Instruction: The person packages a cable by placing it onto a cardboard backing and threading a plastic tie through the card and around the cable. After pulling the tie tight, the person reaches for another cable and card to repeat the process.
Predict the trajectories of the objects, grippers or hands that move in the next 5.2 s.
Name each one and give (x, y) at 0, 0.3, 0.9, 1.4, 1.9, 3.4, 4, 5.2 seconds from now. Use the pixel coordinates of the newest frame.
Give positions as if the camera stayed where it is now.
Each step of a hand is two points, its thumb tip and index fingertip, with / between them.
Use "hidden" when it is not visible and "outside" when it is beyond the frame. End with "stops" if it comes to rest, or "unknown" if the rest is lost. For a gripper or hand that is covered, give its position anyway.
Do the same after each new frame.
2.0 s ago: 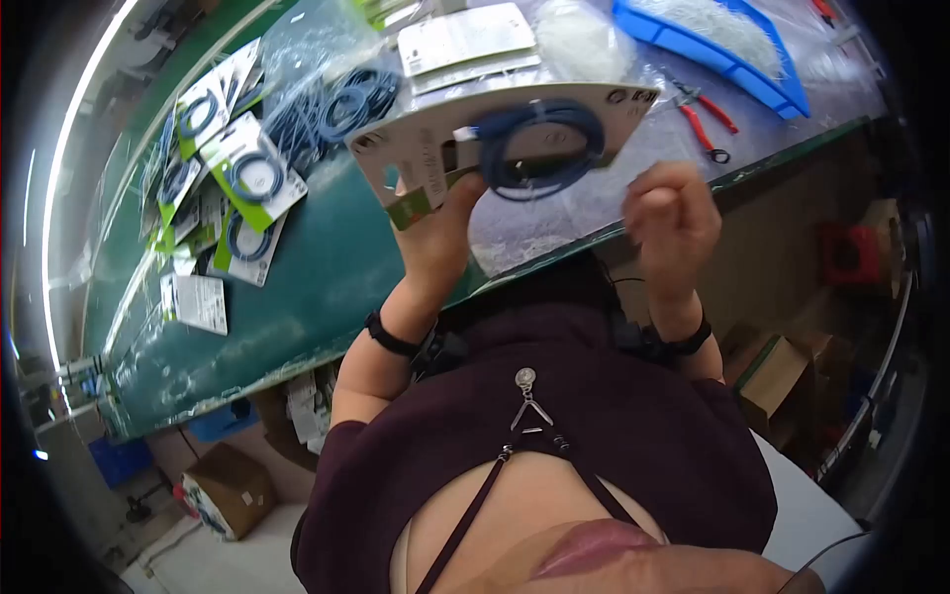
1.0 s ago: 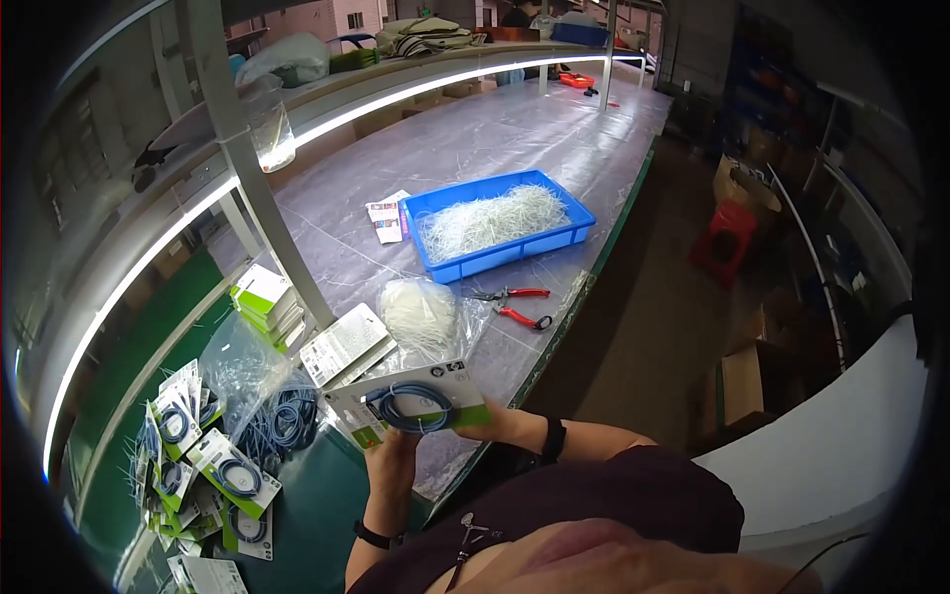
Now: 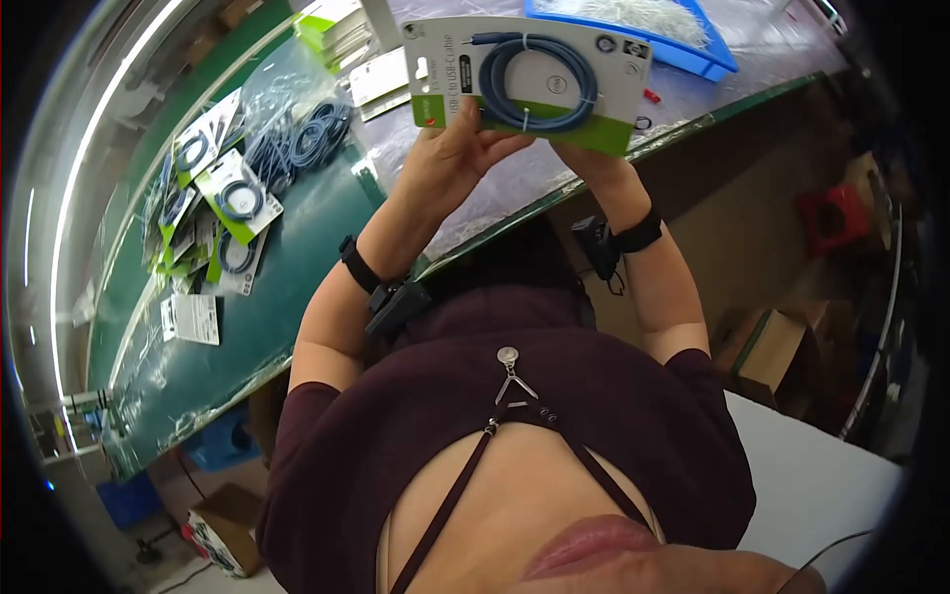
cardboard backing with blue cable attached: (527, 83) (508, 89) (430, 73) (382, 71) (318, 105) (393, 91) (401, 93) (406, 74)
white plastic zip tie: hidden hidden hidden hidden hidden (413, 112) (412, 119) (453, 114)
left hand: (462, 100)/(491, 88) (440, 95)/(476, 87) (407, 84)/(416, 76) (412, 98)/(418, 93) (333, 118)/(335, 113) (396, 116)/(402, 111) (402, 120)/(409, 114) (428, 115)/(416, 98)
right hand: (528, 113)/(539, 66) (508, 105)/(523, 66) (479, 77)/(478, 44) (427, 67)/(434, 54) (465, 80)/(469, 76) (441, 111)/(432, 96) (439, 115)/(431, 103) (469, 124)/(464, 117)

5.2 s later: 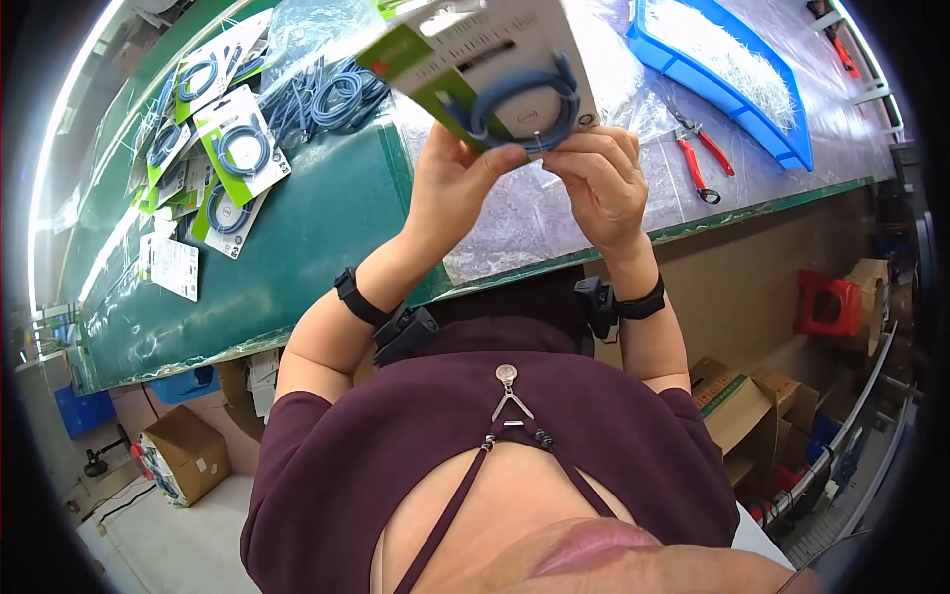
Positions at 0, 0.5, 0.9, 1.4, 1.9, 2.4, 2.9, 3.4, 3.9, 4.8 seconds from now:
cardboard backing with blue cable attached: (497, 74) (588, 243) (582, 238) (597, 266) (607, 271) (605, 266) (521, 81) (550, 100) (503, 83) (538, 92)
white plastic zip tie: (539, 146) hidden hidden hidden hidden hidden (559, 168) (550, 153) (539, 145) (535, 152)
left hand: (511, 142)/(499, 109) (534, 204)/(535, 165) (533, 204)/(532, 161) (541, 208)/(547, 174) (539, 208)/(551, 183) (535, 200)/(548, 185) (529, 161)/(509, 117) (535, 168)/(510, 132) (518, 153)/(496, 118) (522, 163)/(499, 123)
right hand: (552, 163)/(553, 158) (551, 200)/(565, 172) (541, 210)/(552, 179) (547, 200)/(553, 168) (609, 261)/(610, 224) (603, 245)/(598, 209) (580, 188)/(588, 172) (571, 170)/(572, 158) (566, 172)/(562, 151) (553, 173)/(554, 163)

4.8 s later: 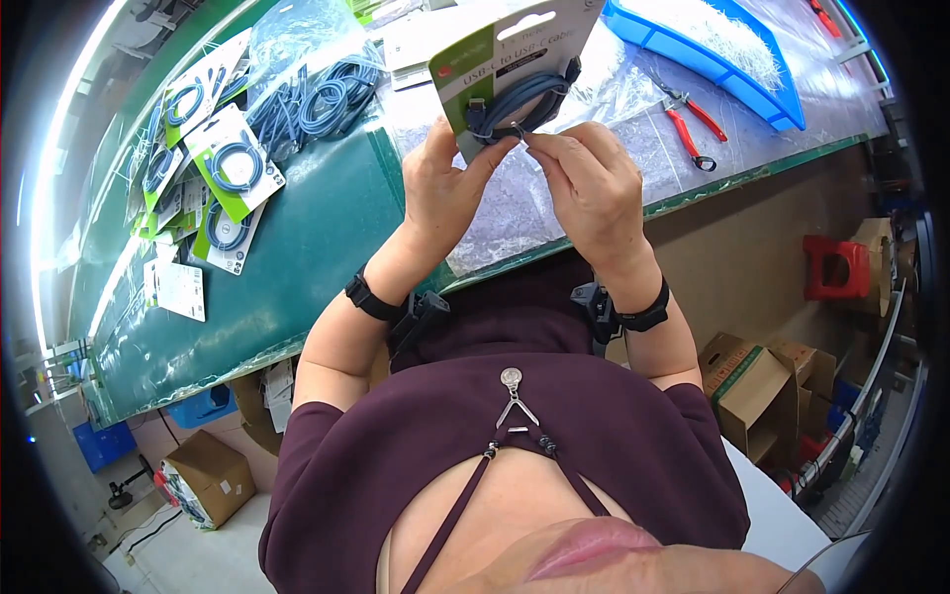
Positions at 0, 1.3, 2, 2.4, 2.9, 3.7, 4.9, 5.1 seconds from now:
cardboard backing with blue cable attached: (515, 71) (519, 108) (470, 103) (335, 98) (127, 151) (140, 150) stops
white and green cardboard backing: (416, 37) (416, 37) (416, 37) (416, 37) (416, 37) (437, 26) (497, 120) (500, 128)
white plastic zip tie: (520, 131) (537, 167) (499, 161) hidden hidden hidden hidden hidden
left hand: (509, 145)/(481, 106) (520, 143)/(505, 98) (475, 144)/(468, 112) (313, 132)/(312, 118) (119, 168)/(107, 178) (308, 99)/(310, 74) (405, 80)/(386, 65) (432, 116)/(446, 106)
right hand: (541, 150)/(539, 139) (528, 144)/(545, 103) (503, 159)/(499, 138) (498, 139)/(495, 134) (447, 48)/(439, 28) (464, 56)/(451, 46) (487, 91)/(481, 77) (487, 104)/(475, 87)

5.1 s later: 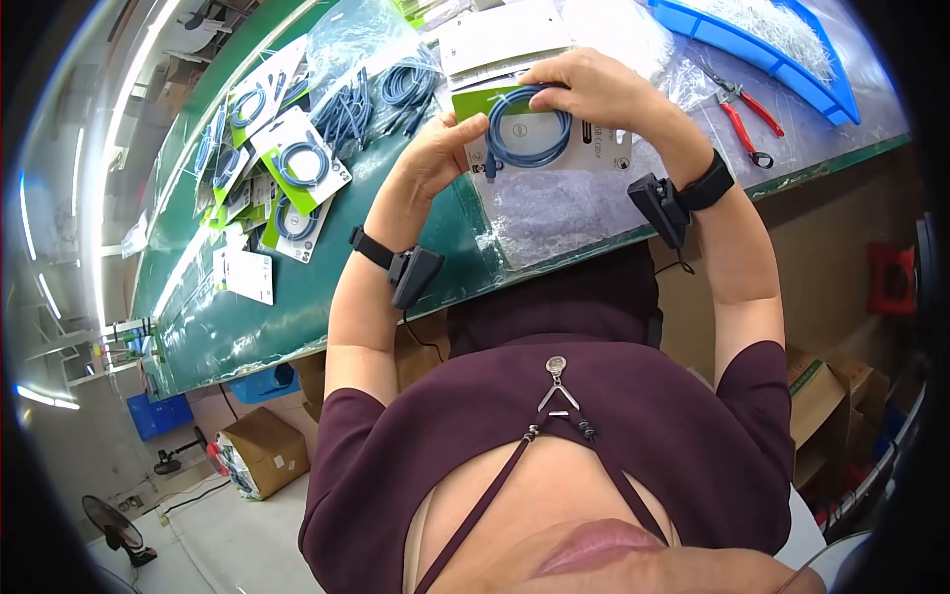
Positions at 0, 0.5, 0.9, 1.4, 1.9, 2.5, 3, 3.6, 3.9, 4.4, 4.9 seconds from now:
white and green cardboard backing: (543, 128) (543, 147) (532, 142) (522, 140) (494, 101) (493, 90) (499, 96) (505, 93) (512, 108) (505, 120) (494, 123)
coiled blue cable: (528, 126) (532, 145) (530, 141) (518, 137) (493, 112) (488, 97) (495, 102) (524, 79) (490, 100) (502, 119) (490, 126)
left hand: (482, 117)/(497, 106) (513, 130)/(509, 113) (509, 129)/(501, 109) (498, 129)/(492, 113) (472, 97)/(467, 86) (465, 95)/(459, 87) (471, 98)/(466, 89) (467, 108)/(486, 91) (486, 123)/(492, 107) (487, 128)/(479, 113) (484, 133)/(477, 121)
right hand: (535, 103)/(522, 86) (555, 100)/(541, 89) (545, 93)/(535, 82) (536, 79)/(532, 71) (530, 82)/(533, 75) (499, 158)/(503, 137) (516, 165)/(510, 143) (538, 132)/(528, 99) (511, 151)/(498, 124) (510, 147)/(501, 82) (513, 151)/(491, 98)

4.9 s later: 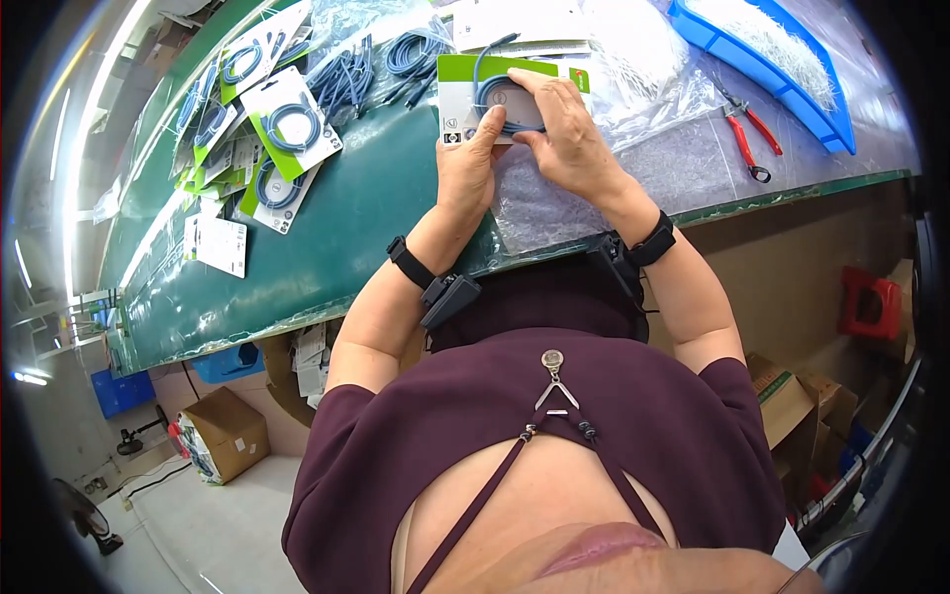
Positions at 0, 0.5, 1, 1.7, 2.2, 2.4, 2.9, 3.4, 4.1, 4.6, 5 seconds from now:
white and green cardboard backing: (512, 101) (516, 110) (519, 110) (526, 111) (515, 112) (520, 110) (532, 122) (540, 117) (488, 129) (483, 99) (504, 77)
coiled blue cable: (508, 104) (511, 98) (509, 103) (520, 105) (509, 111) (513, 106) (514, 112) (525, 106) (464, 118) (456, 91) (471, 73)
left hand: (500, 110)/(493, 97) (501, 106)/(498, 94) (493, 107)/(490, 95) (506, 111)/(505, 97) (491, 110)/(488, 98) (497, 112)/(496, 100) (506, 117)/(513, 109) (520, 127)/(524, 117) (460, 137)/(459, 124) (456, 107)/(453, 93) (472, 90)/(468, 80)
right hand: (526, 132)/(515, 75) (578, 120)/(596, 96) (549, 151)/(554, 134) (529, 85)/(526, 61) (524, 135)/(527, 110) (530, 135)/(533, 119) (542, 143)/(535, 125) (555, 138)/(546, 128) (580, 71)/(591, 67) (611, 107)/(627, 102) (614, 115)/(624, 111)

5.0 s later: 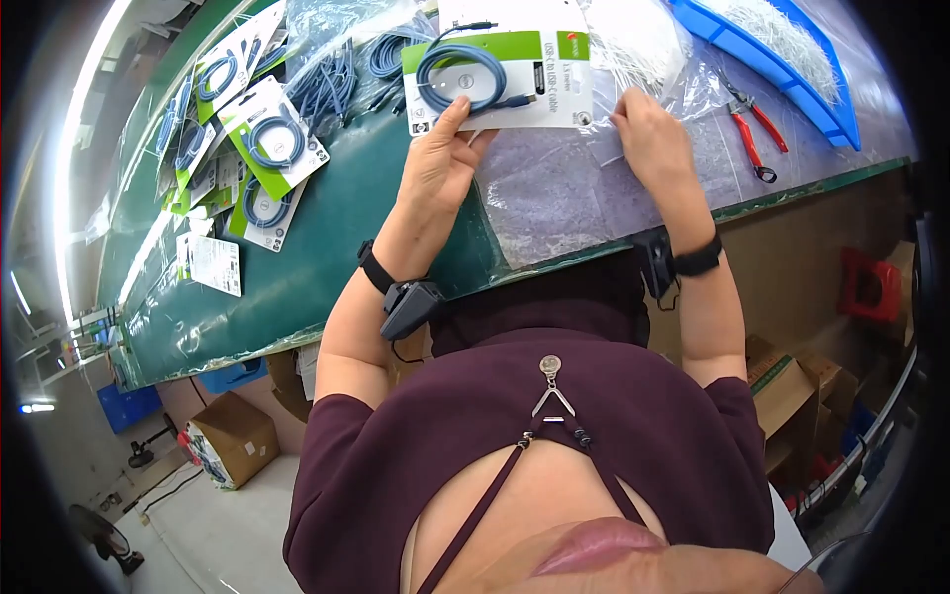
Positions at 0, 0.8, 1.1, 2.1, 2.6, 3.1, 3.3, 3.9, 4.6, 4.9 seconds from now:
white and green cardboard backing: (497, 82) (559, 61) (554, 61) (449, 56) (491, 67) (375, 134) (374, 138) (375, 140) (477, 129) (574, 97)
coiled blue cable: (462, 79) (519, 65) (516, 67) (433, 54) (463, 54) hidden hidden hidden (444, 82) (514, 80)
white plastic zip tie: (603, 123) (581, 124) (568, 127) (539, 126) (540, 120) (517, 160) (514, 155) (510, 160) (521, 143) hidden
left hand: (463, 98)/(459, 85) (500, 84)/(527, 83) (496, 85)/(523, 84) (469, 83)/(487, 61) (482, 89)/(500, 66) (460, 105)/(468, 82) (455, 109)/(463, 86) (458, 107)/(463, 85) (461, 116)/(486, 92) (512, 102)/(541, 97)
right hand: (616, 116)/(627, 112) (598, 133)/(600, 125) (593, 138)/(595, 129) (585, 150)/(587, 141) (585, 156)/(583, 141) (584, 191)/(575, 158) (576, 193)/(570, 162) (578, 189)/(571, 163) (569, 175)/(561, 147) (587, 152)/(588, 121)

